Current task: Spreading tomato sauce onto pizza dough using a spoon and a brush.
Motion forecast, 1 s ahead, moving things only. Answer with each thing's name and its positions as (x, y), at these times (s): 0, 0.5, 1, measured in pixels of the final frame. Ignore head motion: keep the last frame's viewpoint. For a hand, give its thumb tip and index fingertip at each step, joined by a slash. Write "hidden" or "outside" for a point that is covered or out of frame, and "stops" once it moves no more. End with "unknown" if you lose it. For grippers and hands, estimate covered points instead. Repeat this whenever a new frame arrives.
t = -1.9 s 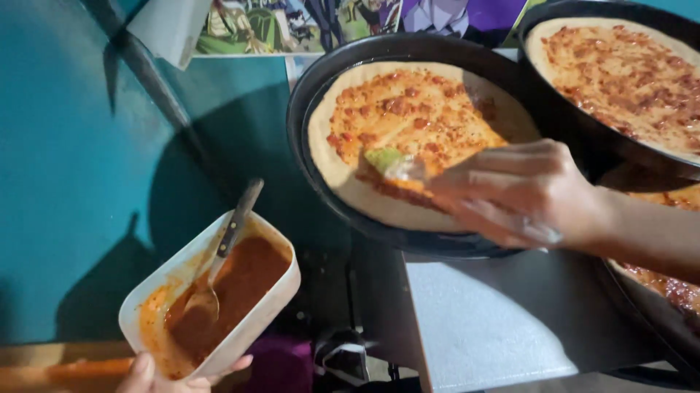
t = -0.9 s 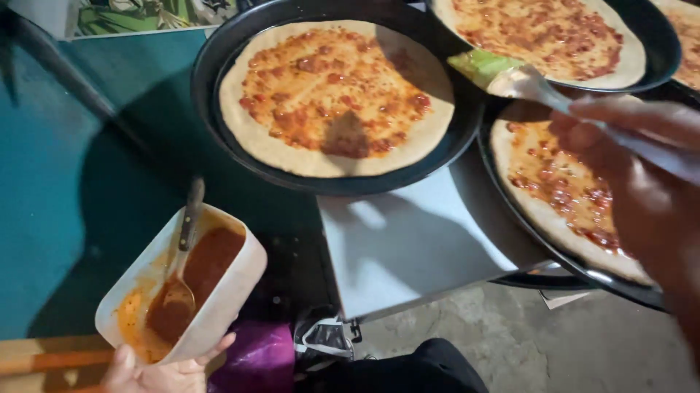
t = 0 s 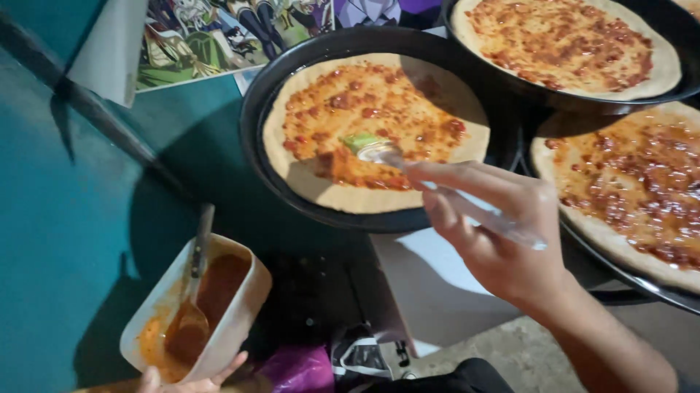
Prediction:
white rectangular sauce container: (197, 310) (210, 291) (213, 292)
metal spoon with dark handle: (197, 274) (210, 265) (215, 261)
green pastry brush with clear handle: (432, 183) (355, 188) (433, 215)
left hand: (152, 360)/(196, 321) (174, 335)/(205, 307) (177, 328)/(208, 301)
right hand: (428, 194)/(418, 169) (364, 206)/(342, 180) (436, 233)/(415, 211)

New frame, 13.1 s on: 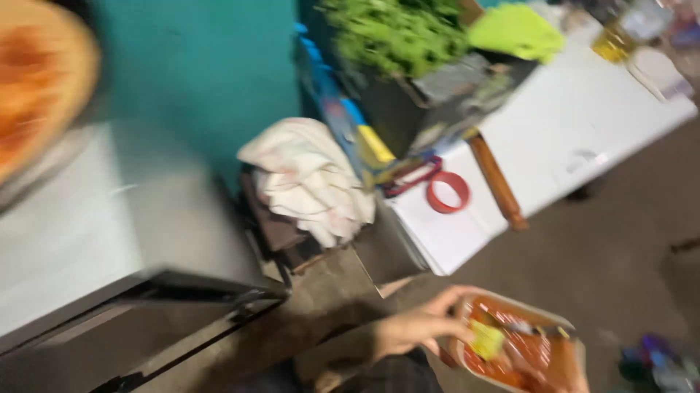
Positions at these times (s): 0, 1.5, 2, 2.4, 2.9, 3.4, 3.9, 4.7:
white rectangular sauce container: (516, 344) (698, 181) outside outside (693, 52) outside outside hidden
metal spoon with dark handle: (527, 326) outside outside outside outside outside hidden hidden
left hand: (469, 337)/(480, 296) (672, 182)/(650, 169) outside outside (672, 52)/(667, 53) outside outside/(683, 148) outside

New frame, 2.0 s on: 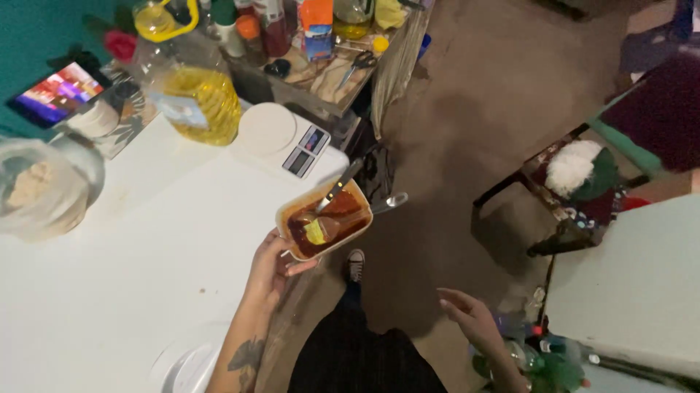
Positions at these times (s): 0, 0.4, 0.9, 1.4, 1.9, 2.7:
white rectangular sauce container: (325, 217) (322, 72) (319, 74) (319, 60) (319, 60) hidden
metal spoon with dark handle: (334, 191) (329, 51) (321, 60) (325, 31) hidden hidden
green pastry brush with clear handle: (352, 216) (339, 72) (333, 72) (337, 39) hidden hidden
left hand: (290, 241)/(294, 225) (299, 88)/(303, 84) (297, 85)/(297, 84) (326, 116)/(311, 120) (305, 291)/(293, 288) outside
right hand: (443, 299)/(440, 292) (465, 201)/(462, 203) (456, 144)/(454, 148) (410, 119)/(405, 118) (344, 209)/(329, 208) outside

